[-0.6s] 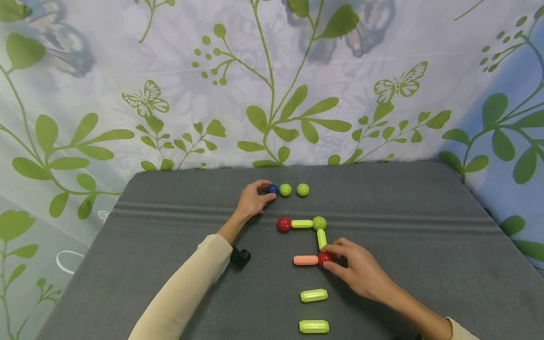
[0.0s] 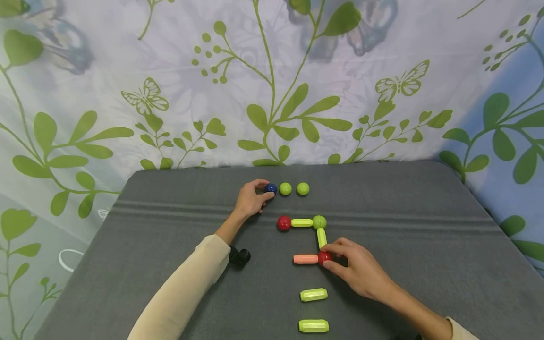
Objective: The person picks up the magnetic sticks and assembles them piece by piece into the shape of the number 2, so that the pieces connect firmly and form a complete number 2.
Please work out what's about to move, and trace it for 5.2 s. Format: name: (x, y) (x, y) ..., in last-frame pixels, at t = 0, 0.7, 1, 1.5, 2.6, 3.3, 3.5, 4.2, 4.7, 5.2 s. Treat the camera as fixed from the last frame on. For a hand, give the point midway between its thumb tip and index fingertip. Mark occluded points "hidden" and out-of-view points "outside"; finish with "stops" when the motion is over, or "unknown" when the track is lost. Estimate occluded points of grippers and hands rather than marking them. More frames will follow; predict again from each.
blue magnetic ball: (271, 189) (270, 197) (275, 209) (279, 236) (285, 258) stops
left hand: (276, 189) (274, 197) (279, 207) (284, 236) (290, 259) (292, 260) (292, 259) (310, 289) (325, 302) (311, 302)

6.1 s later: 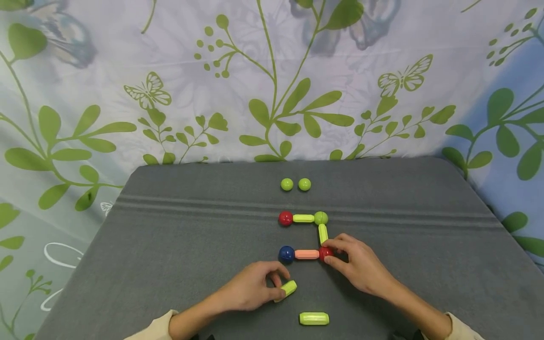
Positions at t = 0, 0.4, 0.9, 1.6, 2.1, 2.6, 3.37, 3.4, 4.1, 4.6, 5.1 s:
lime green magnetic stick: (286, 291) (280, 272) (280, 273) (285, 276) stops
left hand: (291, 290) (285, 270) (286, 270) (291, 271) (292, 272) (291, 273) (288, 265) (288, 262) (290, 197) (286, 183) (290, 184)

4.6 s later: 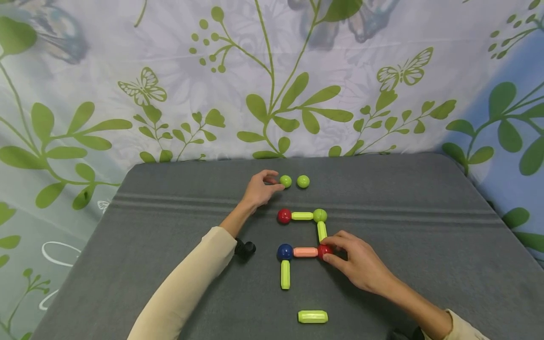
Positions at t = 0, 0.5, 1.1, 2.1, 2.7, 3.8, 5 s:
lime green magnetic ball: (286, 181) (285, 181) (284, 181) (278, 183) (271, 197) (273, 238) (285, 290)
left hand: (285, 180) (289, 181) (287, 182) (282, 182) (275, 195) (279, 237) (291, 292)

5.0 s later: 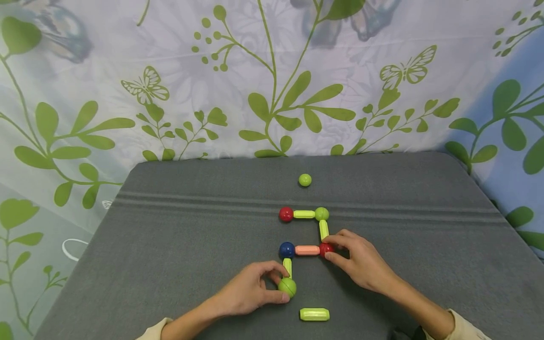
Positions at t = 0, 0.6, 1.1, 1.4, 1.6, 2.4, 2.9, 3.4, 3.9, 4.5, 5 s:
left hand: (293, 290) (295, 304) (295, 304) (295, 304) (295, 302) (299, 298) (297, 298) (298, 299) (298, 299) (298, 296) (294, 298)
right hand: (327, 251) (327, 251) (328, 251) (327, 251) (327, 251) (328, 250) (327, 252) (328, 253) (329, 255) (324, 286) (317, 307)

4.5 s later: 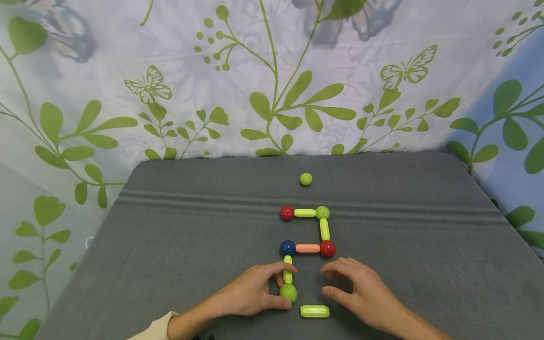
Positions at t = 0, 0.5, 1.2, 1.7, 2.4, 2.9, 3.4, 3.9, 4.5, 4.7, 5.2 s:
lime green magnetic stick: (314, 311) (314, 309) (314, 304) (316, 297) stops
right hand: (324, 284) (317, 303) (318, 302) (319, 295) (317, 293) (318, 292) (321, 287) (335, 213) (316, 176) (313, 176) (309, 177)

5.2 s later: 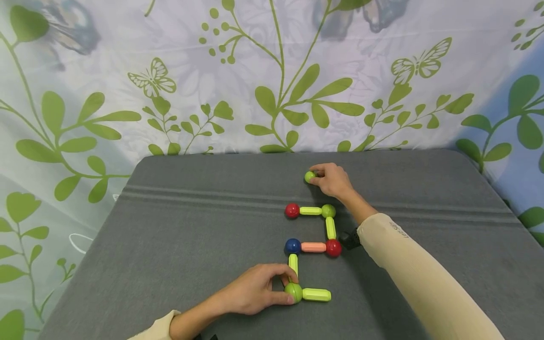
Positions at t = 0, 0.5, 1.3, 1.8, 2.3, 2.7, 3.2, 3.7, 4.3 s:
lime green magnetic ball: (310, 177) (310, 176) (315, 181) (323, 211) (336, 251) (346, 283) (344, 297) (341, 297) hidden
right hand: (315, 174) (315, 175) (319, 180) (326, 212) (336, 253) (346, 286) (346, 302) (343, 302) unknown

